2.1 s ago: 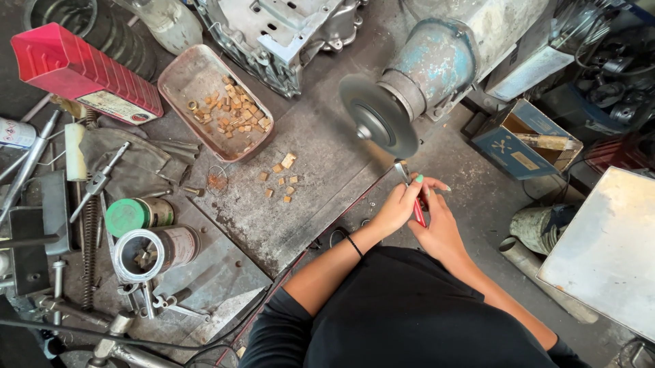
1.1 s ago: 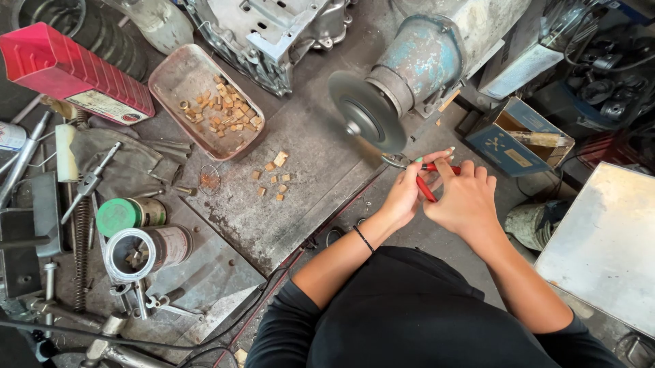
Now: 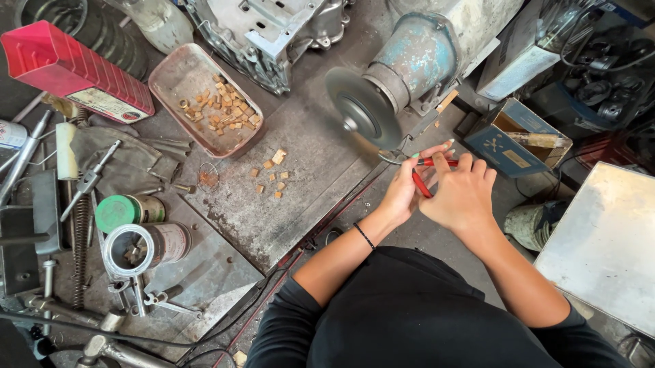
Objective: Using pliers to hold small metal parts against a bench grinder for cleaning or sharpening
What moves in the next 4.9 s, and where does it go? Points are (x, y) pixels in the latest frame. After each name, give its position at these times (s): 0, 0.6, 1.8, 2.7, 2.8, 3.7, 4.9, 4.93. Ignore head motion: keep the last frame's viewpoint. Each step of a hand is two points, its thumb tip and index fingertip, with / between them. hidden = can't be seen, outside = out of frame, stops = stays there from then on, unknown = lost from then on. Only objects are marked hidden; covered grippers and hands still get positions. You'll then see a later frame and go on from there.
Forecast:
red-handled pliers: (414, 167) (412, 165) (401, 228) (395, 228) (395, 228) (397, 226) (428, 201) (429, 201)
small square metal piece: (381, 153) (377, 151) (367, 213) (366, 212) (366, 210) (379, 206) (419, 167) (421, 168)
left hand: (416, 156)/(444, 145) (413, 151)/(441, 139) (361, 229)/(379, 188) (368, 231)/(371, 204) (370, 229)/(371, 202) (384, 223)/(384, 197) (420, 182)/(430, 156) (418, 181)/(430, 158)
right hand: (423, 197)/(438, 159) (419, 193)/(434, 154) (423, 249)/(385, 214) (404, 252)/(372, 232) (404, 251)/(375, 232) (401, 255)/(379, 241) (424, 233)/(417, 214) (425, 237)/(417, 216)

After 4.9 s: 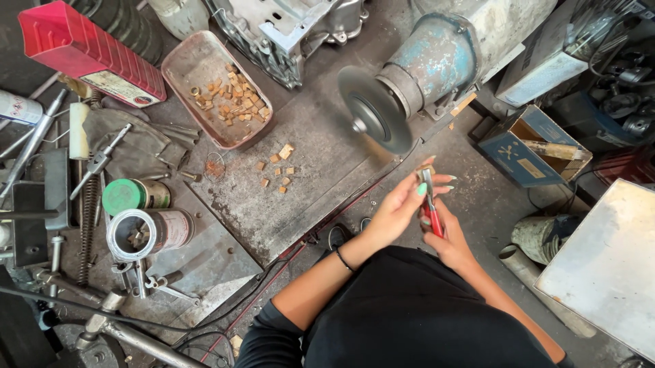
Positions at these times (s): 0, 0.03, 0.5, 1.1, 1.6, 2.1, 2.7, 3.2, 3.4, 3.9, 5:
red-handled pliers: (431, 208) (432, 207) (430, 224) (422, 195) (419, 190) (417, 185) (420, 184) (419, 185) (418, 186) (415, 188) (423, 244)
small square metal piece: (425, 171) (427, 172) (420, 191) (413, 163) (409, 157) (406, 156) (406, 156) (403, 158) (400, 160) (396, 162) (394, 219)
left hand: (424, 188)/(436, 162) (421, 187)/(436, 164) (416, 191)/(428, 179) (431, 194)/(438, 188) (427, 185)/(435, 185) (424, 186)/(433, 186) (424, 189)/(435, 187) (420, 187)/(431, 187) (421, 187)/(432, 185) (424, 188)/(430, 187) (394, 243)/(407, 223)
right hand: (425, 239)/(420, 219) (425, 242)/(419, 221) (423, 258)/(414, 234) (417, 217)/(425, 204) (415, 210)/(424, 200) (410, 208)/(422, 193) (415, 208)/(426, 193) (413, 207)/(426, 190) (409, 208)/(423, 191) (410, 217)/(418, 191) (442, 274)/(412, 253)

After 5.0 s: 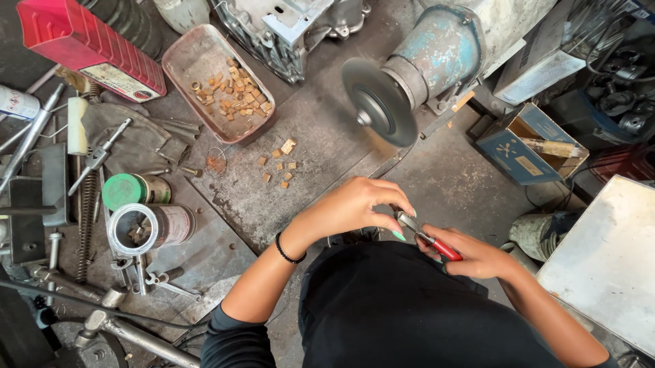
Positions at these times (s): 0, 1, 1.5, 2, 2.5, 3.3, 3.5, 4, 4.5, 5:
red-handled pliers: (428, 238) (419, 226) (421, 222) (424, 222) (434, 212) (436, 173) (435, 171) (435, 170) (435, 170) (436, 180)
small square metal piece: (399, 213) (401, 198) (404, 195) (412, 196) (425, 196) (417, 152) (414, 151) (411, 152) (408, 153) (418, 165)
left hand: (401, 235)/(415, 215) (408, 213)/(400, 194) (405, 208)/(403, 192) (414, 213)/(416, 182) (441, 210)/(440, 190) (435, 172)/(437, 165) (439, 168)/(441, 160) (438, 166)/(443, 158) (437, 165)/(442, 156) (438, 179)/(438, 169)
right hand: (447, 268)/(417, 247) (421, 242)/(402, 223) (422, 234)/(405, 227) (421, 235)/(406, 232) (417, 225)/(421, 212) (438, 177)/(442, 173) (437, 177)/(441, 172) (440, 178)/(443, 173) (440, 177)/(444, 172) (434, 188)/(428, 175)

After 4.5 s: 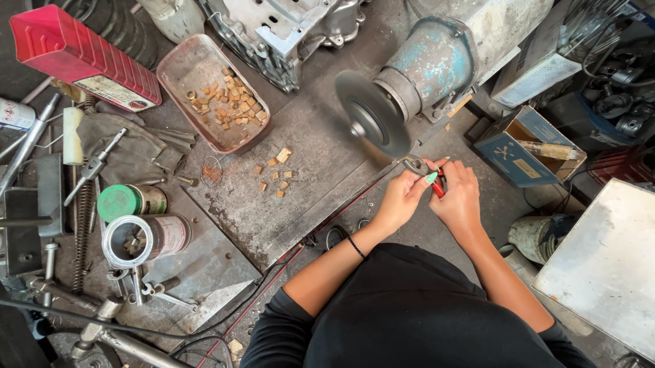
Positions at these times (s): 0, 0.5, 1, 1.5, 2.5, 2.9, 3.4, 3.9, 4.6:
red-handled pliers: (431, 178) (432, 188) (439, 199) (430, 222) (426, 224) (425, 231) stops
small square metal piece: (404, 160) (414, 173) (441, 182) (423, 200) (405, 213) (406, 221) (409, 226) (406, 220) (404, 219)
left hand: (433, 173)/(438, 165) (434, 188)/(434, 178) (448, 202)/(437, 188) (423, 215)/(428, 196) (407, 227)/(416, 206) (414, 237)/(411, 217) (413, 242)/(407, 223) (413, 235)/(416, 219) (409, 234)/(411, 220)
right hand: (437, 184)/(441, 179) (430, 195)/(424, 183) (423, 207)/(421, 210) (417, 235)/(423, 241) (418, 232)/(408, 206) (415, 239)/(401, 211) (418, 246)/(405, 231) (417, 245)/(416, 243) (420, 241)/(409, 230)

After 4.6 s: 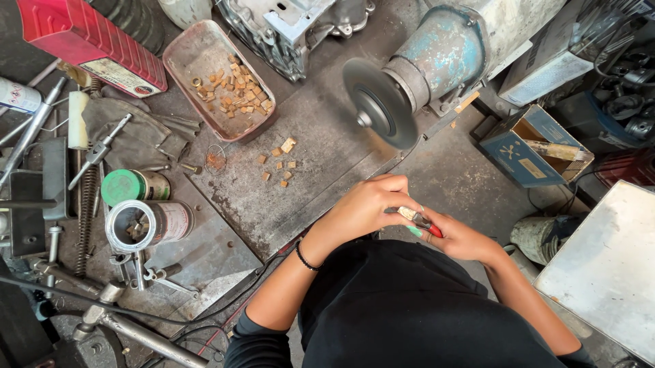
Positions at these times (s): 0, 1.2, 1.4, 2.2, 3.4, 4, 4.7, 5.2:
red-handled pliers: (427, 224) (422, 219) (423, 218) (424, 208) (392, 186) (385, 183) stops
small square metal piece: (407, 213) (394, 201) (396, 196) (434, 162) (417, 151) (411, 148) stops
left hand: (413, 227)/(415, 213) (395, 213)/(394, 203) (397, 210)/(407, 196) (431, 187)/(439, 179) (406, 180)/(404, 208) (392, 171)/(389, 203) stops
right hand: (422, 236)/(412, 225) (419, 227)/(423, 230) (419, 227)/(425, 226) (404, 235)/(420, 218) (372, 203)/(359, 202) (366, 201)/(351, 200) (365, 207)/(354, 209) (361, 206)/(352, 209)

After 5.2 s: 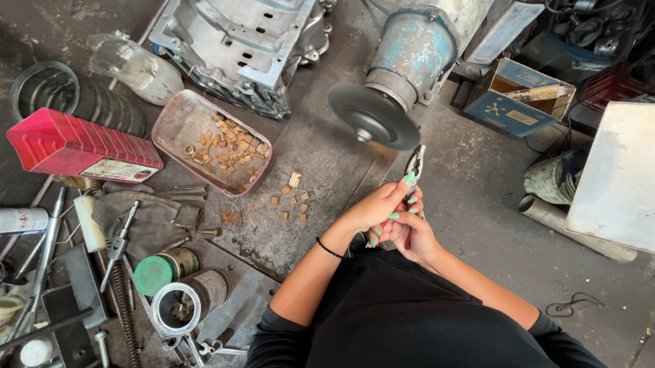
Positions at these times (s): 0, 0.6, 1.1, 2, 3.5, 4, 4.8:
red-handled pliers: (408, 188) (407, 186) (406, 187) (427, 207) (415, 214) stops
small square metal piece: (422, 148) (421, 147) (420, 146) (431, 159) (396, 196) (387, 195) (390, 189)
left hand: (413, 177)/(421, 210) (412, 175)/(417, 212) (410, 175)/(418, 210) (434, 193)/(440, 214) (390, 201)/(394, 197) (381, 204)/(379, 201) (388, 210)/(394, 177)
right hand: (390, 215)/(382, 221) (390, 211)/(380, 216) (389, 212)/(376, 215) (428, 224)/(415, 239) (413, 225)/(406, 227) (413, 225)/(406, 212) (416, 223)/(411, 215)

